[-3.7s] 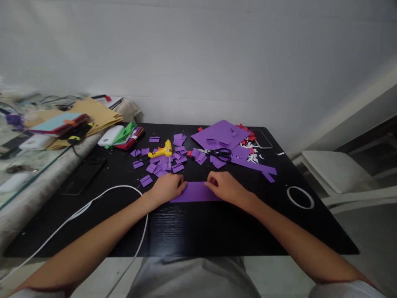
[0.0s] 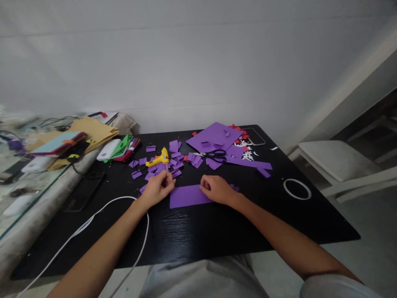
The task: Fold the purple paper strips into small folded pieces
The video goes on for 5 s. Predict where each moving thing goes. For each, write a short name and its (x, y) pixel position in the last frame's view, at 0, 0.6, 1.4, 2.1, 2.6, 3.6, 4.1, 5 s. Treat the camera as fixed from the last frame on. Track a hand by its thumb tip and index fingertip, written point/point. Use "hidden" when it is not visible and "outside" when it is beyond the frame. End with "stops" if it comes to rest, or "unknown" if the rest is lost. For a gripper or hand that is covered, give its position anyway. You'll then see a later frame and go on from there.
right hand: (203, 187)/(203, 187) (203, 187)/(203, 188) (203, 187)/(202, 187) (203, 187)/(202, 187) (203, 187)/(202, 187) (203, 187)/(202, 187) (202, 187)/(202, 188) (194, 203)/(190, 189)

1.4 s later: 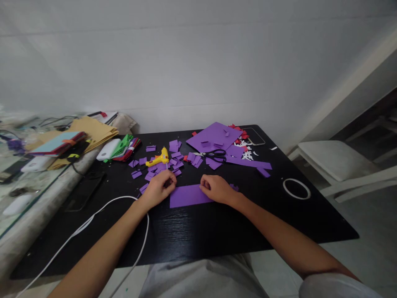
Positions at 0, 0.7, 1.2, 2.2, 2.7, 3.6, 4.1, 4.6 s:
purple paper sheet with a lengthwise crease: (198, 195) (199, 194) (199, 195) (198, 195) (199, 195) (197, 193) (195, 189) (197, 186)
left hand: (173, 183)/(175, 184) (175, 182)/(176, 185) (176, 182)/(177, 185) (168, 183)/(174, 185) (169, 185)/(175, 185) (178, 180)/(176, 183) (170, 173)/(171, 169) (172, 176)/(177, 172)
right hand: (203, 187)/(202, 187) (203, 187)/(202, 187) (203, 187)/(202, 187) (203, 187)/(202, 187) (202, 187)/(202, 188) (194, 203)/(190, 189) (202, 179)/(196, 182) (202, 182)/(197, 177)

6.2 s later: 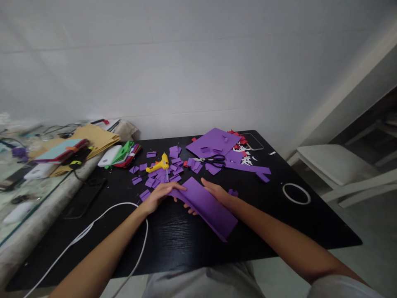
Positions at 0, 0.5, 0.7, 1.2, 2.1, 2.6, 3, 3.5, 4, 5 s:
purple paper sheet with a lengthwise crease: (206, 207) (198, 217) (198, 218) (196, 217) (196, 218) (191, 211) (186, 201) (186, 190) (187, 175) (195, 177)
left hand: (173, 187)/(185, 191) (177, 196)/(180, 198) (181, 198)/(181, 195) (181, 196)/(181, 192) (181, 196)/(182, 191) (177, 189)/(178, 187) (173, 184)/(173, 181) (168, 179)/(165, 175) (171, 177)/(167, 173) (174, 180)/(173, 178)
right hand: (198, 180)/(185, 196) (199, 211)/(192, 201) (199, 211)/(190, 201) (198, 221)/(187, 203) (195, 215)/(189, 201) (200, 216)/(192, 200) (204, 216)/(195, 201) (211, 210)/(199, 198) (210, 172)/(212, 167) (208, 173)/(208, 166)

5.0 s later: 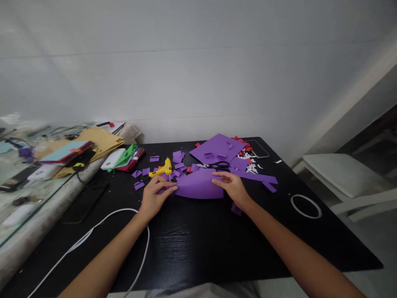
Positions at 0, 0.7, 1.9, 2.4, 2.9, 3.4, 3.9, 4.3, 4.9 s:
purple paper sheet with a lengthwise crease: (198, 185) (200, 235) (181, 202) (203, 229) (187, 208) (181, 198) (193, 220) (195, 217) (205, 205)
left hand: (177, 187)/(176, 184) (192, 203)/(188, 204) (165, 179)/(160, 184) (192, 200)/(188, 202) (175, 188)/(171, 189) (166, 182)/(163, 183) (179, 201)/(177, 202) (181, 207)/(180, 208) (172, 196)/(172, 197)
right hand: (212, 180)/(212, 174) (199, 201)/(192, 207) (202, 193)/(213, 202) (196, 210)/(197, 209) (202, 202)/(202, 204) (206, 193)/(207, 194) (200, 205)/(200, 201) (199, 208)/(200, 206) (209, 194)/(209, 194)

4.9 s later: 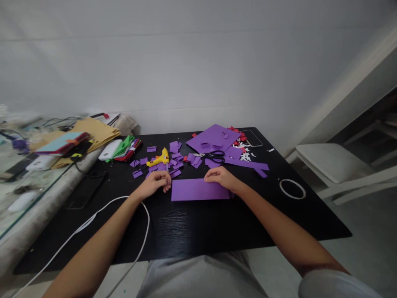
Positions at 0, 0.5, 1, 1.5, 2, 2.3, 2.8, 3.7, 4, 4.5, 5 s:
purple paper sheet with a lengthwise crease: (200, 190) (196, 180) (194, 204) (193, 210) (195, 223) (195, 226) (195, 229) (194, 228) (197, 222) (187, 208) (183, 202)
left hand: (169, 183)/(169, 183) (177, 177)/(175, 170) (179, 181)/(175, 176) (182, 181)/(178, 182) (184, 187)/(183, 189) (189, 187)/(187, 191) (190, 187)/(188, 191) (191, 185)/(186, 190) (189, 182)/(185, 186) (182, 175)/(174, 186) (178, 171)/(171, 183)
right hand: (204, 180)/(204, 180) (203, 174)/(204, 174) (197, 183)/(189, 190) (193, 198)/(189, 178) (192, 188)/(192, 184) (192, 187)/(191, 187) (191, 187)/(191, 189) (193, 184)/(192, 187) (193, 182)/(193, 184) (197, 176)/(197, 181) (196, 176)/(197, 179)

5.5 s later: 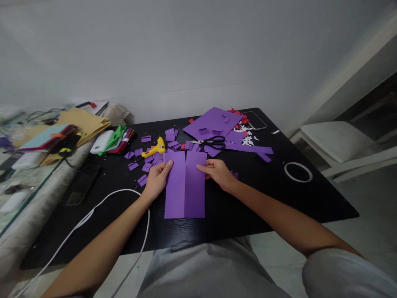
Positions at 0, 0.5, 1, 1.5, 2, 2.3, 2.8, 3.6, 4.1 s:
purple paper sheet with a lengthwise crease: (185, 185) (182, 182) (184, 176) (183, 175) (181, 172) (180, 172) (181, 171) (181, 167) (179, 166)
left hand: (174, 161)/(166, 175) (171, 159)/(163, 174) (172, 161)/(169, 174) (170, 160)/(170, 168) (169, 159)/(170, 166) (168, 160)/(166, 167) (170, 159)/(171, 162) (169, 162)/(161, 174) (166, 160)/(164, 169)
right hand: (195, 166)/(198, 169) (194, 165)/(195, 168) (194, 167)/(193, 167) (190, 173)/(191, 171) (193, 169)/(193, 167) (193, 169)/(193, 167) (190, 176)/(190, 171) (192, 171)/(192, 168) (190, 175)/(189, 171)

